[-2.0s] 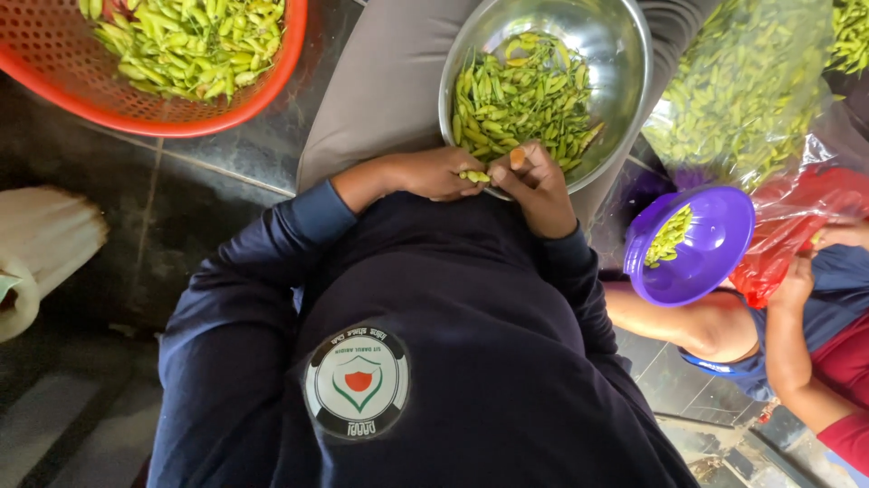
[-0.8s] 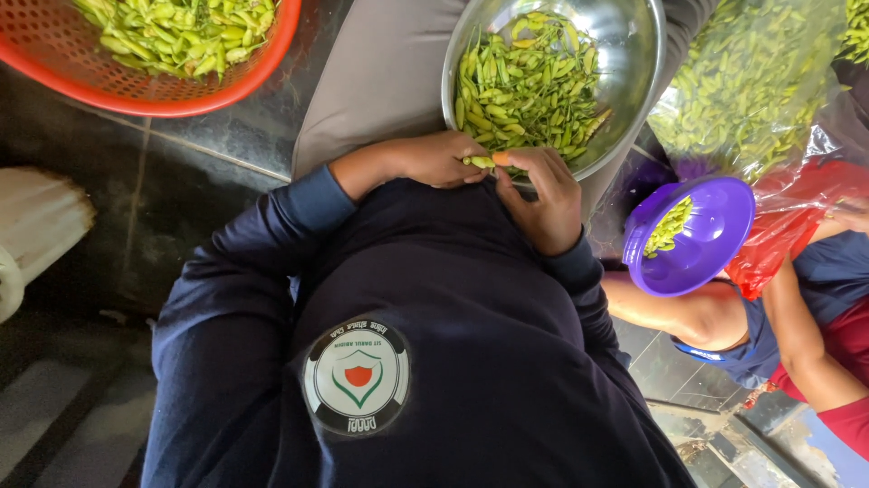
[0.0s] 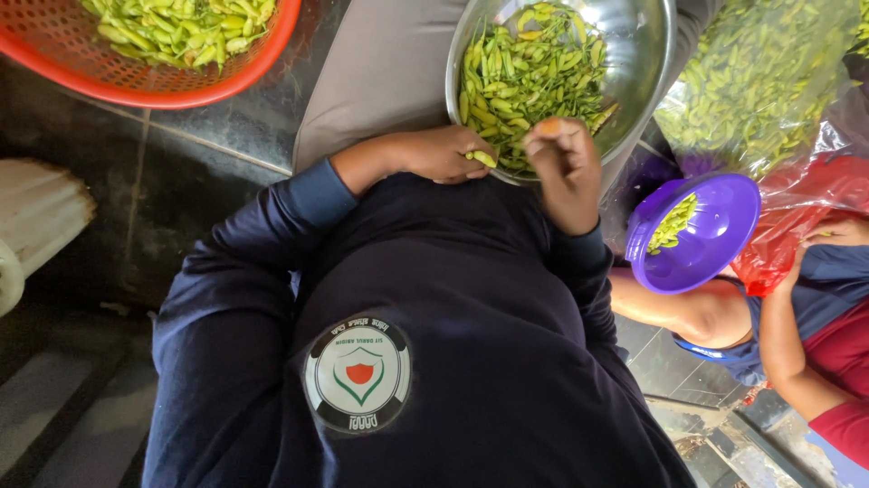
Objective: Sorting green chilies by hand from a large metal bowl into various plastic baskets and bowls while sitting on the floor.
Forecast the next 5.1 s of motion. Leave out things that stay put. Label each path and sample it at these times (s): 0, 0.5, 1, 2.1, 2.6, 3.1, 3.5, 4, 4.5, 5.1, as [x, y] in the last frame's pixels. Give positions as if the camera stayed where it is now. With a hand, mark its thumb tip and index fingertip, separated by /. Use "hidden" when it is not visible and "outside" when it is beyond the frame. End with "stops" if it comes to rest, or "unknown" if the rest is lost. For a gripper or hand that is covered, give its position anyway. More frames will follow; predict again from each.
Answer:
right hand: [528, 142]/[537, 132] [522, 134]/[528, 113] [502, 111]/[492, 88] [507, 155]/[506, 143] [488, 156]/[491, 146] [503, 160]/[525, 149] [502, 158]/[526, 145] [541, 139]/[557, 130] [529, 139]/[528, 132] [490, 158]/[494, 140]

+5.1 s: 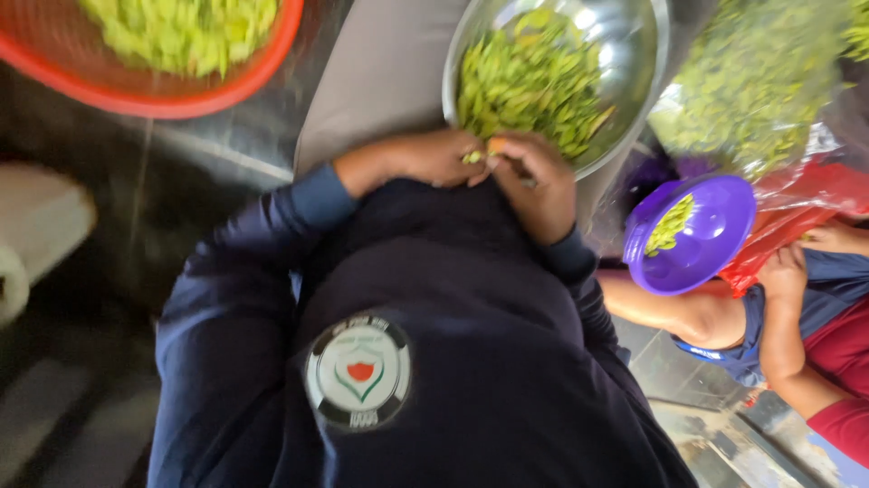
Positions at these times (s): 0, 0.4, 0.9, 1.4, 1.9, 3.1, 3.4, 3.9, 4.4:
right hand: [488, 162]/[491, 145] [495, 152]/[493, 135] [502, 159]/[504, 140] [464, 164]/[466, 143] outside [494, 157]/[495, 150] [491, 159]/[504, 155] [490, 116]/[488, 100] [519, 134]/[525, 118]

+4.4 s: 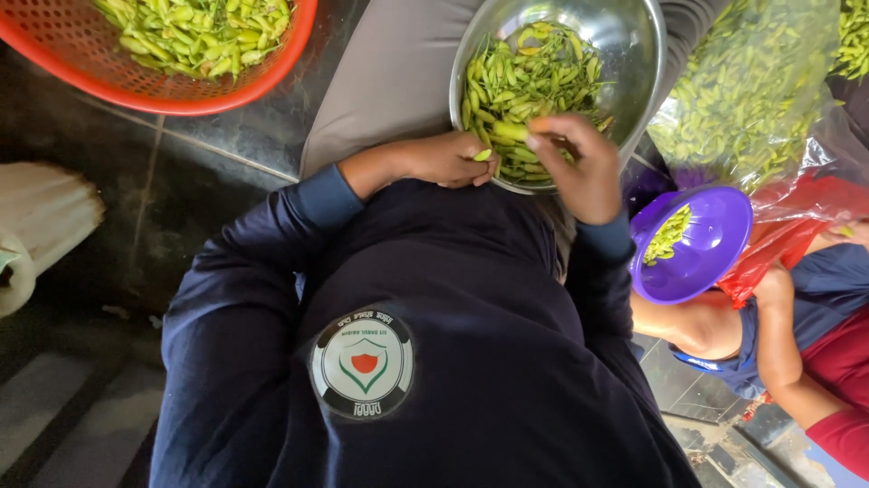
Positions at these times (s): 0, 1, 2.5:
plump light green chili: [511, 131] [487, 154] [626, 10]
right hand: [527, 140]/[533, 124] [489, 156]/[494, 148] [638, 26]/[640, 25]

